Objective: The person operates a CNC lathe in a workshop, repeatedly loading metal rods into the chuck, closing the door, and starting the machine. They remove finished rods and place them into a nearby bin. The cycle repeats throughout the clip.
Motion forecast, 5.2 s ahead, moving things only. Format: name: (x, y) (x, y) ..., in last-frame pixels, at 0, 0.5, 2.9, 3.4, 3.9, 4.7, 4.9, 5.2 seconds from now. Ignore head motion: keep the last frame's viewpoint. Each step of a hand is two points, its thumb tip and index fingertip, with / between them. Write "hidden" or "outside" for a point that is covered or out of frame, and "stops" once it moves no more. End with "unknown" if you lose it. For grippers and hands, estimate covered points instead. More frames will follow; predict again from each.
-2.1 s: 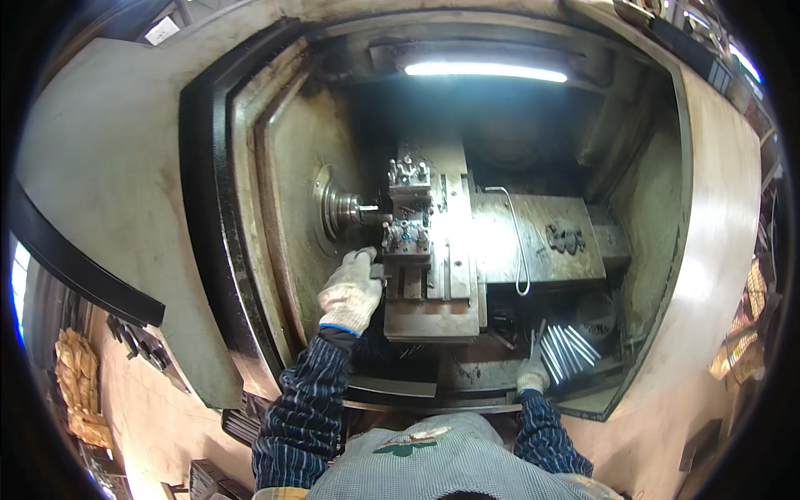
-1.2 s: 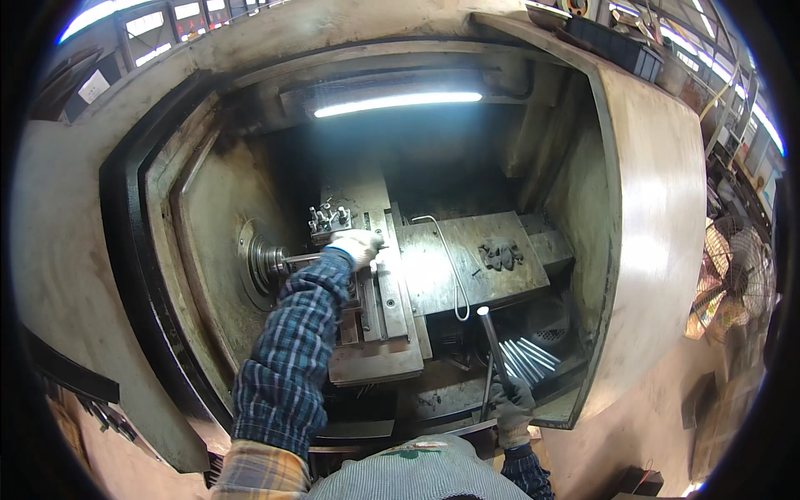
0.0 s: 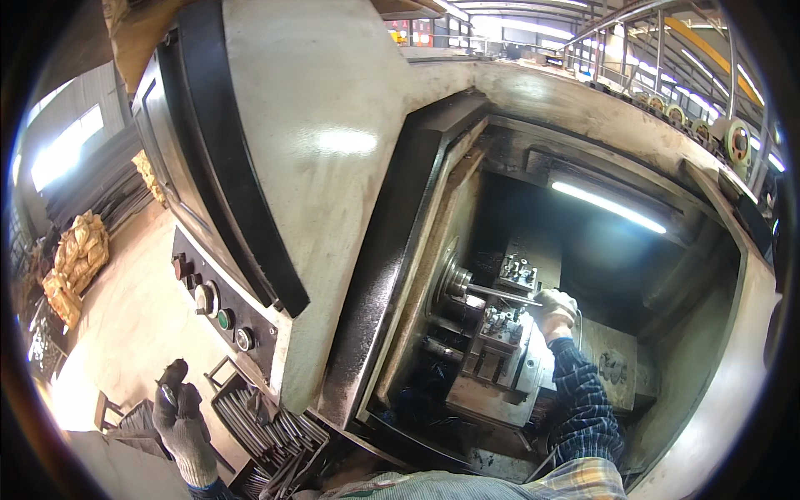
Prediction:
steel rod with machined tip: (169, 394) (215, 337) outside hidden hidden hidden hidden hidden
left hand: (187, 381)/(180, 362) (224, 328)/(218, 307) outside unknown

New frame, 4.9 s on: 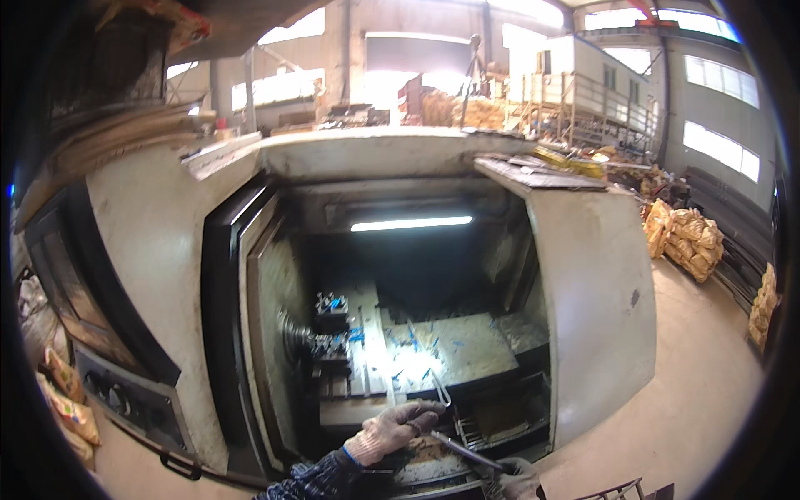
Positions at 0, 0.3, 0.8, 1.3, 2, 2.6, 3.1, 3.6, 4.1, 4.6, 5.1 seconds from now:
steel rod with machined tip: (470, 454) (451, 456) (441, 437) (387, 335) (427, 436) (492, 460) (462, 438) (371, 344) (347, 340) (350, 341) (336, 342)
steel rod with machined tip: (320, 337) (320, 337) (320, 337) (320, 337) (320, 337) (355, 331) (393, 323) (195, 421) hidden hidden hidden
left hand: (435, 417)/(443, 410) (413, 424)/(420, 416) (403, 423)/(407, 415) (361, 433)/(362, 427) (395, 350)/(394, 343) (338, 339)/(335, 336) (441, 329)/(451, 312) (215, 416)/(222, 399) (134, 421)/(117, 400) (134, 416)/(126, 401) (146, 425)/(127, 408)
right hand: (496, 468)/(498, 467) (473, 470)/(480, 464) (460, 459)/(465, 454) (395, 347)/(397, 346) (450, 457)/(454, 443) (501, 490)/(504, 487) (476, 461)/(483, 466) (394, 356)/(407, 358) (365, 341)/(374, 337) (363, 342)/(375, 335) (337, 341)/(361, 339)

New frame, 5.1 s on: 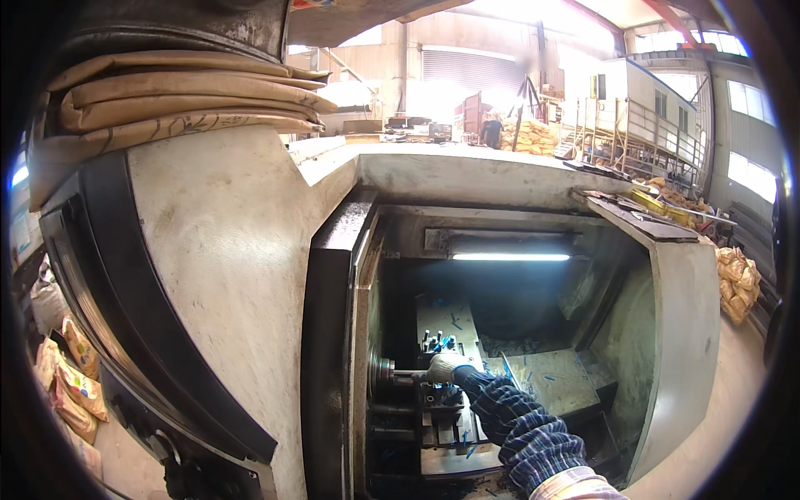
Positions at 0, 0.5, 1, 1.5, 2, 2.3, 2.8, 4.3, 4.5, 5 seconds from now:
left hand: (198, 476)/(168, 451) (198, 476)/(171, 442) (208, 496)/(169, 462) (204, 482)/(179, 461) (219, 484)/(204, 472) (239, 495)/(226, 480) outside outside unknown
right hand: (419, 374)/(441, 372) (422, 373)/(441, 377) (401, 383)/(416, 378) (408, 384)/(408, 368) (405, 389)/(417, 355) (465, 460)/(477, 432) unknown

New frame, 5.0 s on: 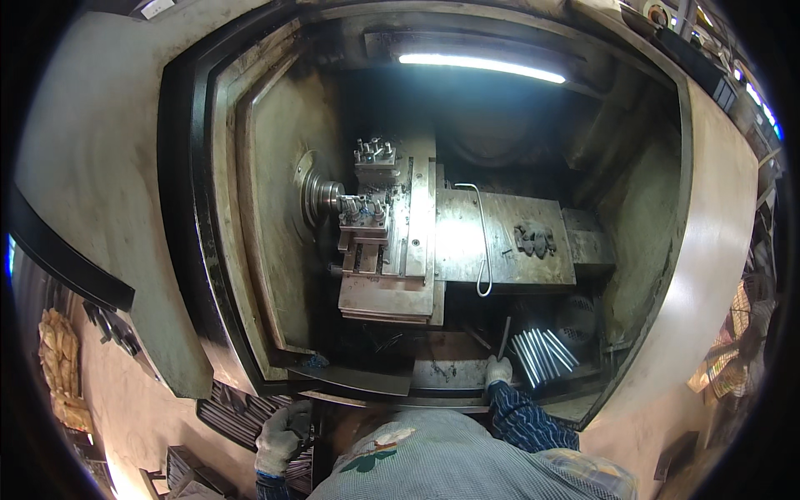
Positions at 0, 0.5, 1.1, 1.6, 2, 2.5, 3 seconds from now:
dark steel rod: (504, 340) (496, 317) (426, 254) (431, 227) (445, 293) (445, 333) (487, 360)
left hand: (303, 426)/(304, 407) (319, 404)/(324, 387) (298, 407)/(301, 391) (303, 405)/(307, 390) (328, 388)/(332, 368) (440, 237)/(437, 219) (349, 195)/(337, 186)
right hand: (493, 354)/(498, 360) (484, 328)/(488, 328) (438, 273)/(443, 256) (442, 249)/(446, 243) (466, 320)/(459, 298) (460, 357)/(462, 337) (490, 381)/(496, 367)

